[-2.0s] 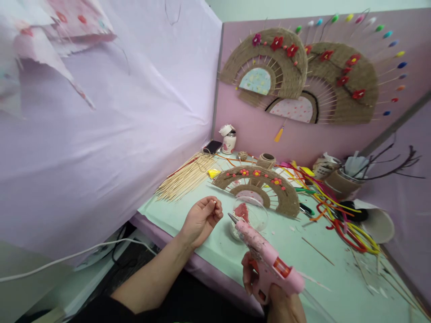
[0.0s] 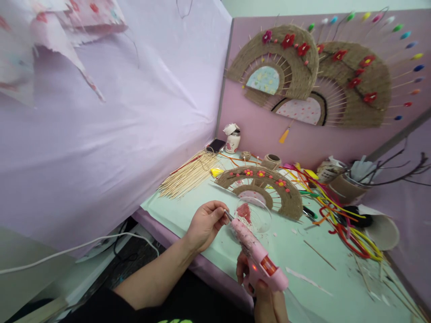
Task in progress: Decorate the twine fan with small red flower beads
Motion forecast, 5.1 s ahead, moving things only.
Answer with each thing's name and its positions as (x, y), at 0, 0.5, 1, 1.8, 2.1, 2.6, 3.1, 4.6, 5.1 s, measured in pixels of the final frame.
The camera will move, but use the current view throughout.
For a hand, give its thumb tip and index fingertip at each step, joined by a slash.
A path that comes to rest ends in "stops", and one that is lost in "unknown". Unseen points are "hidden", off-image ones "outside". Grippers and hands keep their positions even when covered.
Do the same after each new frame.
pink hot glue gun: (258, 257) (257, 258) (333, 260) (341, 268) stops
left hand: (227, 208)/(226, 211) (223, 205)/(224, 208) (213, 169)/(210, 172) (214, 173)/(211, 175) stops
right hand: (241, 262)/(232, 261) (244, 267)/(234, 260) (328, 270)/(312, 260) (339, 276)/(325, 278) (341, 277)/(325, 278) (343, 278)/(325, 277) (339, 279)/(323, 275) (337, 274)/(325, 278) (338, 275)/(326, 279)

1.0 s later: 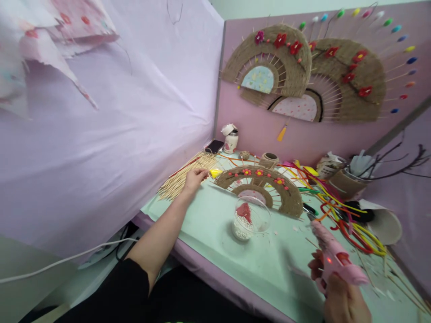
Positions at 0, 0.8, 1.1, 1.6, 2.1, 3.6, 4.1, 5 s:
pink hot glue gun: (334, 257) (343, 264) stops
right hand: (329, 267)/(313, 257) (341, 272)/(327, 275) (343, 272)/(327, 274) (344, 274)/(328, 274) (341, 275)/(326, 272) (339, 270)/(327, 275) stops

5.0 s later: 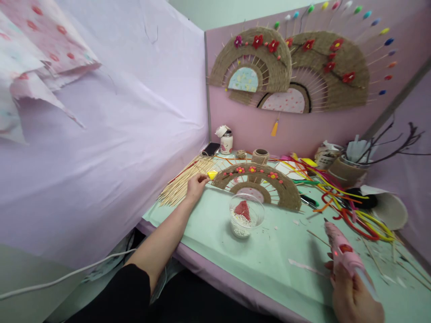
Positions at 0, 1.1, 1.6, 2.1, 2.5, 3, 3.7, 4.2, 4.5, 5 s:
pink hot glue gun: (342, 252) (341, 251) (342, 252) (337, 248) (335, 247) (335, 247) (336, 248) (360, 256) (304, 250) (273, 258)
small white bead: hidden hidden hidden hidden hidden hidden hidden hidden (249, 192) (232, 205)
left hand: (210, 178)/(209, 178) (202, 177)/(198, 170) (245, 216)/(248, 223) (244, 226)/(246, 223) (248, 235)/(246, 225) (238, 223)/(244, 224) (247, 204)/(248, 210) (256, 200)/(254, 201) (249, 192)/(246, 194) (231, 207)/(231, 206)
right hand: (339, 260)/(330, 268) (340, 262)/(328, 261) (341, 263)/(327, 259) (337, 261)/(323, 249) (332, 260)/(324, 247) (334, 263)/(326, 255) (334, 263)/(327, 257) (345, 265)/(324, 245) (298, 261)/(275, 245) (275, 277)/(248, 256)

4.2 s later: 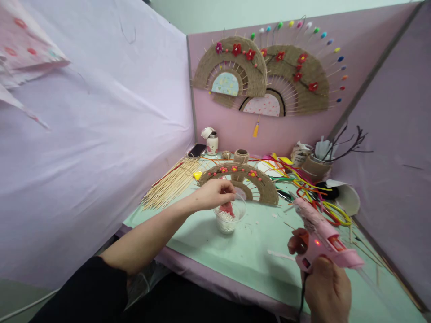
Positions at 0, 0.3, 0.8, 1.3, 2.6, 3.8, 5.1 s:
pink hot glue gun: (321, 240) (276, 240) (248, 250) (246, 251) (239, 253) stops
small white bead: hidden (229, 190) (212, 204) (209, 205) (203, 209) (203, 212) (202, 214)
left hand: (236, 197)/(235, 199) (228, 191)/(226, 192) (211, 205)/(212, 205) (208, 206)/(209, 207) (201, 206)/(204, 209) (205, 209)/(207, 211) (205, 211)/(205, 212)
right hand: (309, 249)/(295, 234) (271, 250)/(252, 238) (248, 266)/(228, 251) (250, 272)/(225, 250) (241, 270)/(220, 251) (244, 273)/(220, 251) (241, 274)/(220, 259)

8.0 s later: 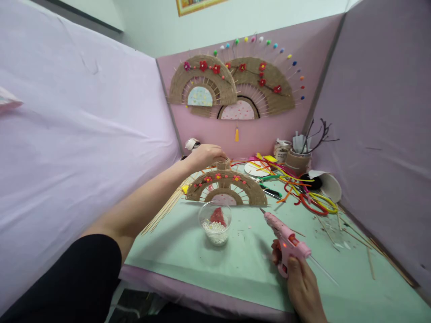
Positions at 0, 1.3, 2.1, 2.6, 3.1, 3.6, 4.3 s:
pink hot glue gun: (288, 242) (276, 241) stops
right hand: (288, 251)/(273, 247) (243, 166)/(239, 161) (237, 171)/(235, 175) stops

